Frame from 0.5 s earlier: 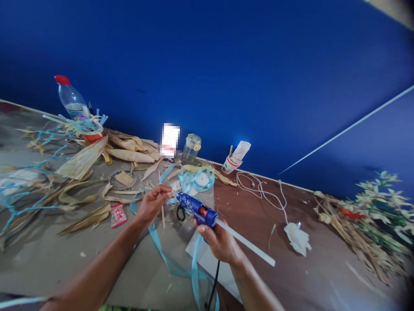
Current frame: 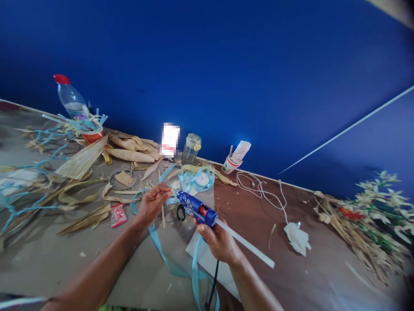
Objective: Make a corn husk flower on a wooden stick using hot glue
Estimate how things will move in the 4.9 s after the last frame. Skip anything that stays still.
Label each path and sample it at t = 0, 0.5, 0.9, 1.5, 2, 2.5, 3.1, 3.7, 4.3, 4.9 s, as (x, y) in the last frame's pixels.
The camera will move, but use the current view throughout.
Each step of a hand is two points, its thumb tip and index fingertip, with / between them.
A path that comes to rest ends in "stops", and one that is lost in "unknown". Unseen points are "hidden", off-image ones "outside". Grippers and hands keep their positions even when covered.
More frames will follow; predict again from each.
blue hot glue gun: hidden (201, 211) (218, 214) (222, 222) stops
corn husk flower on a stick: (173, 191) (172, 189) (169, 188) (175, 197) (175, 199) (176, 201) (178, 197) stops
left hand: (172, 193)/(171, 194) (170, 192)/(168, 192) (169, 192)/(167, 191) (174, 200)/(175, 204) (175, 201)/(175, 202) (174, 203)/(176, 205) (176, 199)/(175, 199) (174, 196)/(174, 199) (176, 198)/(175, 201) (176, 199)/(175, 202)

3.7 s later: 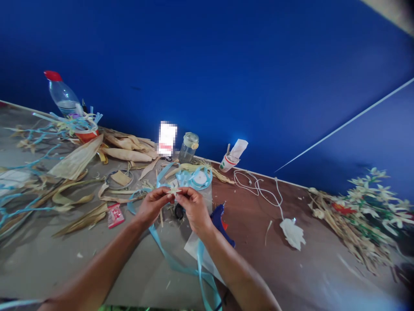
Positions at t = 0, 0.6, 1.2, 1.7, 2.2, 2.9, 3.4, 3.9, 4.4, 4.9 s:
corn husk flower on a stick: (175, 191) (174, 193) (175, 194) (173, 192) (174, 192) (175, 191) (159, 179) (160, 179) (163, 180) (165, 182)
black-handled scissors: (179, 209) (179, 209) (179, 209) (179, 209) (179, 209) (179, 209) (179, 209) (179, 205) (180, 203) (196, 197)
light blue ribbon: (184, 181) (184, 181) (184, 181) (184, 181) (184, 181) (184, 181) (184, 181) (184, 181) (184, 181) (182, 190)
left hand: (172, 196)/(172, 198) (174, 197)/(173, 200) (174, 199)/(173, 201) (172, 198)/(172, 199) (174, 198)/(174, 200) (175, 198)/(175, 200) (161, 184)/(163, 183) (163, 186)/(164, 184) (165, 186)/(166, 185) (167, 187)/(167, 187)
right hand: (176, 196)/(177, 193) (176, 195)/(177, 197) (172, 199)/(177, 195) (173, 197)/(176, 191) (172, 196)/(177, 196) (171, 195)/(176, 193) (184, 193)/(180, 192) (171, 202)/(168, 199) (183, 211)/(185, 206) (201, 201)/(198, 194)

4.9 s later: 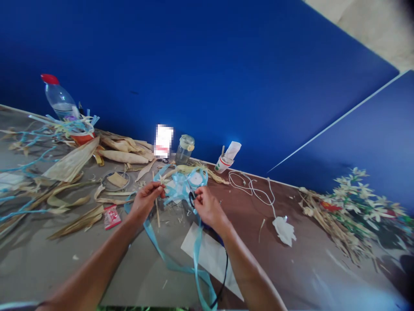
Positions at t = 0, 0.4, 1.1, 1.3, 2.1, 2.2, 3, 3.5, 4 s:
corn husk flower on a stick: (162, 183) (167, 188) (175, 210) (178, 216) (170, 194) (166, 187) (162, 181) (163, 181) (165, 184)
black-handled scissors: (192, 195) (202, 177) (197, 173) (206, 169) (198, 178) stops
light blue ribbon: (179, 188) (181, 187) (178, 220) (184, 215) (178, 213) stops
left hand: (164, 188)/(164, 187) (170, 192)/(168, 193) (176, 217)/(174, 222) (175, 216)/(174, 219) (170, 198)/(170, 198) (166, 193)/(166, 192) (164, 190)/(162, 187) (163, 191)/(164, 181) (164, 193)/(165, 186)
right hand: (197, 201)/(194, 194) (207, 184)/(208, 182) (204, 182)/(208, 181) (211, 178)/(211, 178) (185, 177)/(176, 184) (181, 183)/(175, 187) (183, 185)/(182, 185) (177, 188)/(172, 186) (177, 189)/(171, 188)

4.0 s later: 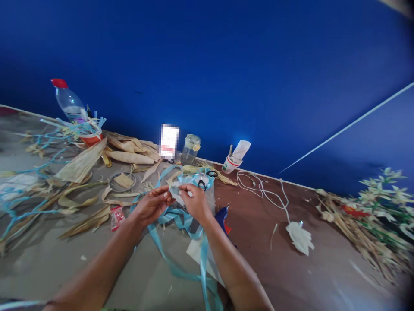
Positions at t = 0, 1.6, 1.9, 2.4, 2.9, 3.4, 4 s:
blue hot glue gun: (222, 219) (255, 216) (216, 214) (194, 210) stops
left hand: (169, 195)/(170, 188) (173, 193)/(172, 189) (172, 193)/(172, 190) (173, 194)/(173, 191) (176, 195)/(175, 192) stops
right hand: (182, 191)/(176, 190) (258, 219)/(246, 211) (211, 226)/(204, 213) (187, 221)/(187, 219) (187, 219)/(188, 221) (186, 219)/(191, 224) (186, 220)/(191, 224)

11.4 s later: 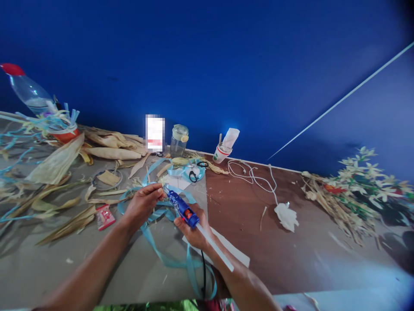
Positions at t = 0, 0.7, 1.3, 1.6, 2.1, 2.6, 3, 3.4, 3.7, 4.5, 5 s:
blue hot glue gun: (182, 209) (210, 213) stops
corn husk flower on a stick: (162, 184) (162, 183) (167, 184) (169, 189) (169, 189) (169, 191) (167, 198) (168, 198) (169, 197) (169, 194) (170, 193)
left hand: (164, 190)/(164, 188) (164, 190)/(164, 186) (167, 191)/(166, 188) (165, 191)/(167, 189) (166, 192)/(171, 190) (161, 185)/(166, 189) (167, 195)/(165, 198) (169, 197)/(167, 200) (170, 196)/(168, 202) (168, 195)/(172, 193) (166, 190)/(170, 189)
right hand: (175, 217)/(182, 220) (215, 221)/(215, 211) (169, 194)/(167, 188) (170, 194)/(171, 192) (172, 186)/(175, 192) (174, 189)/(173, 193) stops

